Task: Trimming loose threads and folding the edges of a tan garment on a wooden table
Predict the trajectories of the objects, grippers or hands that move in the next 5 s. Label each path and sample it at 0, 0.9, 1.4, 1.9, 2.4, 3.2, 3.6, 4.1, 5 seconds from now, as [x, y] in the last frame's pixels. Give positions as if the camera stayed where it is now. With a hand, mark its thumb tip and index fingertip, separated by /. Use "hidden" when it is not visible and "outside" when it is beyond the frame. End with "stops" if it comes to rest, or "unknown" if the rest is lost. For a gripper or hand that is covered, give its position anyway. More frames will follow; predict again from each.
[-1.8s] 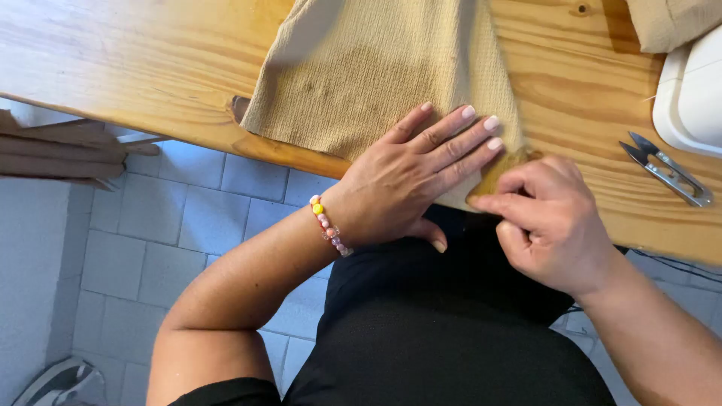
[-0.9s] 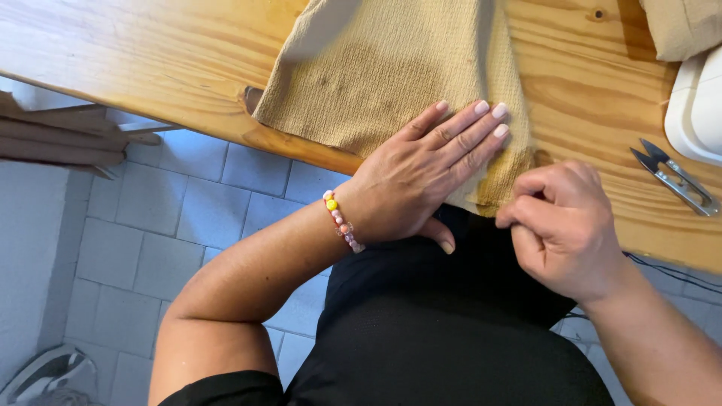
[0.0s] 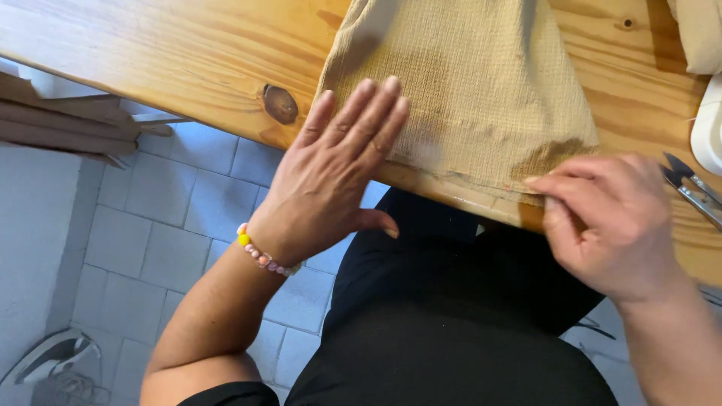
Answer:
tan textured garment: [451, 88] [451, 69] stops
left hand: [399, 240]/[407, 105] [451, 224]/[464, 126] [428, 164]/[469, 119] [429, 172]/[469, 119] [431, 173]/[467, 119] [438, 205]/[453, 154] [384, 236]/[399, 119] [358, 213]/[316, 78] [273, 150]/[215, 82]
right hand: [550, 192]/[537, 188] [490, 177]/[465, 166] [484, 182]/[471, 201] [467, 182]/[461, 159] [474, 169]/[474, 171] [481, 190]/[464, 182] [500, 233]/[537, 239] [530, 213]/[544, 213] [513, 222]/[513, 201]

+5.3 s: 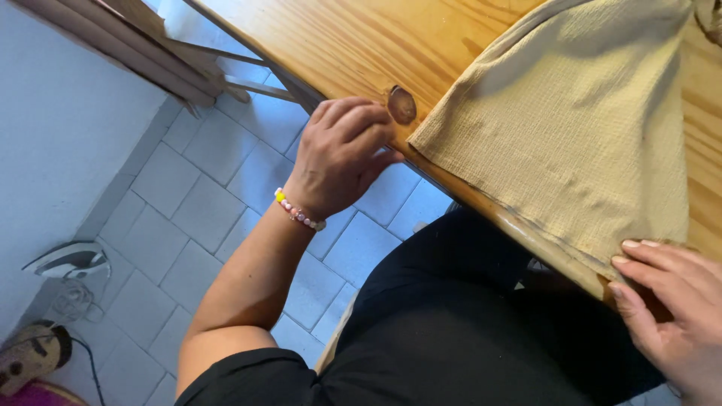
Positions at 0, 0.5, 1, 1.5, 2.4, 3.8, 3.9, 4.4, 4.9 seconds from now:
tan textured garment: [575, 124] [575, 124] [575, 124] [575, 124] [575, 124] [537, 114] [537, 120] [573, 93] [576, 93]
left hand: [406, 154]/[392, 136] [417, 133]/[436, 121] [402, 132]/[429, 113] [412, 132]/[430, 111] [391, 130]/[419, 117] [448, 146]/[478, 125] [453, 143]/[495, 127] [511, 155]/[553, 133] [588, 170]/[629, 170]
right hand: [612, 282]/[620, 261] [433, 152]/[422, 151] [442, 157]/[423, 163] [442, 154]/[415, 153] [418, 134]/[416, 137] [513, 287]/[504, 276] [553, 215]/[549, 191] [636, 180]/[605, 158] [602, 219]/[577, 229]

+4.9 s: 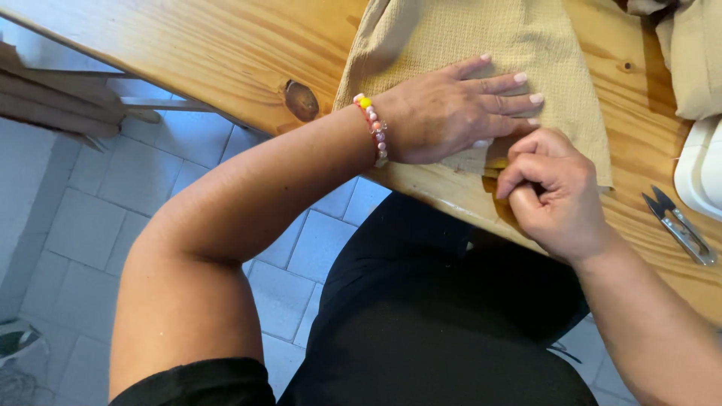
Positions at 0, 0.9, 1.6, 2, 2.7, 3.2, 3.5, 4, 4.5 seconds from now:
left hand: [497, 135]/[534, 127] [492, 137]/[532, 119] [492, 141]/[531, 129] [476, 140]/[534, 127] [490, 136]/[530, 125] [493, 137]/[533, 126] [477, 128]/[476, 134] [461, 137]/[470, 141] [462, 126]/[467, 135]
right hand: [519, 180]/[499, 195] [465, 179]/[457, 178] [471, 186]/[473, 167] [518, 213]/[513, 226] [500, 165]/[484, 148] [517, 166]/[499, 172] [481, 170]/[483, 152] [495, 139]/[497, 142] [493, 136]/[498, 127]

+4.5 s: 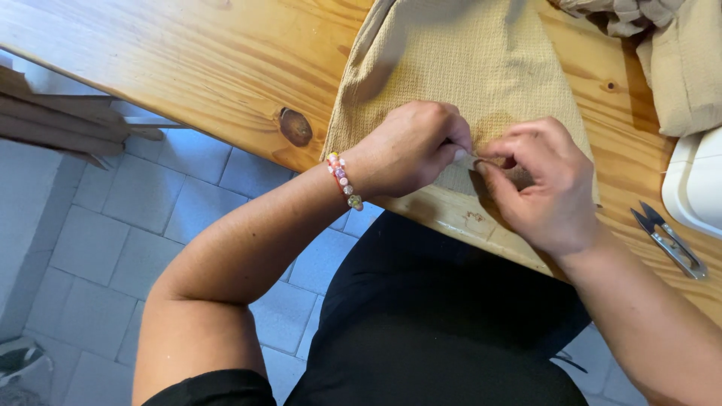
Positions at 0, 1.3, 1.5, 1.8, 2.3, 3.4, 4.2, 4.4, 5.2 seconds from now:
left hand: [453, 150]/[459, 157] [454, 161]/[463, 164] [451, 185]/[448, 189] [467, 155]/[508, 139] [457, 163]/[503, 141] [489, 156]/[553, 158] [508, 174]/[550, 164] [501, 175]/[556, 169] [493, 217]/[569, 174]
right hand: [482, 159]/[487, 151] [468, 187]/[482, 155] [485, 198]/[472, 196] [481, 179]/[470, 178] [479, 184]/[463, 189] [551, 198]/[526, 183] [513, 192]/[512, 188] [546, 219]/[549, 238] [559, 214]/[536, 220]

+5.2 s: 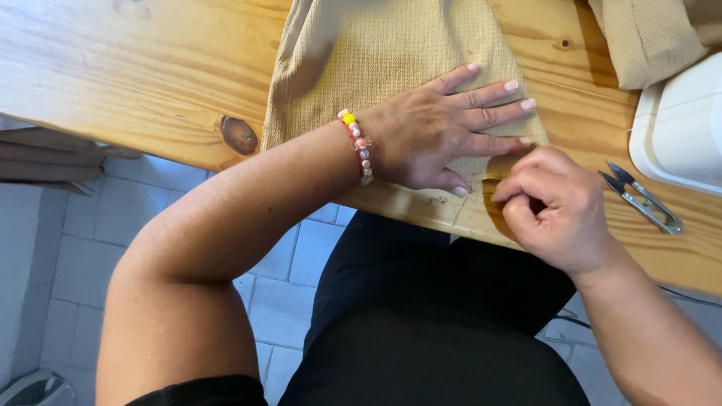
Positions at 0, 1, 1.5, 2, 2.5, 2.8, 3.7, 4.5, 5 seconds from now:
left hand: [458, 198]/[527, 144] [454, 199]/[522, 142] [454, 198]/[521, 142] [472, 202]/[539, 138] [466, 206]/[536, 138] [467, 205]/[537, 136] [469, 228]/[544, 116] [456, 327]/[498, 252] [484, 283]/[528, 183]
right hand: [518, 189]/[496, 197] [525, 184]/[487, 175] [537, 184]/[520, 204] [531, 184]/[495, 168] [539, 177]/[499, 165] [540, 178]/[502, 179] [546, 174]/[512, 163] [572, 176]/[540, 124] [575, 183]/[541, 127]

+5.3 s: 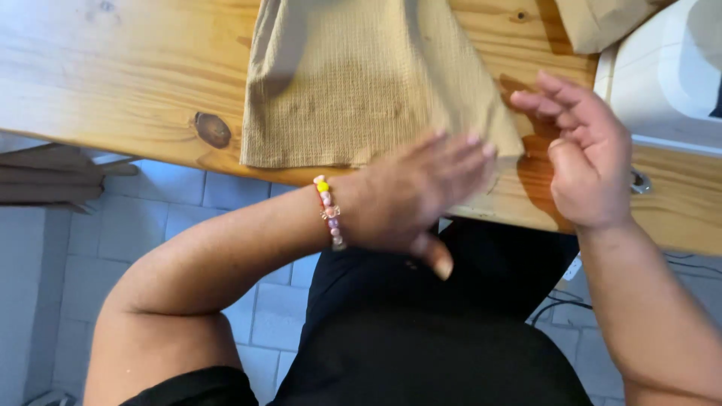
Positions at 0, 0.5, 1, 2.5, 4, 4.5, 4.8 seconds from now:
tan textured garment: [361, 59] [361, 59] [361, 59] [361, 59] [361, 59] [366, 127] [381, 85]
left hand: [453, 279]/[492, 171] [492, 190]/[565, 142] [483, 211]/[545, 152] [490, 200]/[543, 159] [371, 249]/[423, 101] [242, 177]/[255, 181] [273, 105]/[258, 99]
right hand: [557, 142]/[539, 80] [548, 172]/[537, 174] [562, 190]/[527, 189] [553, 190]/[526, 207] [506, 232]/[513, 188] [509, 221]/[492, 221] [524, 118]/[541, 81]

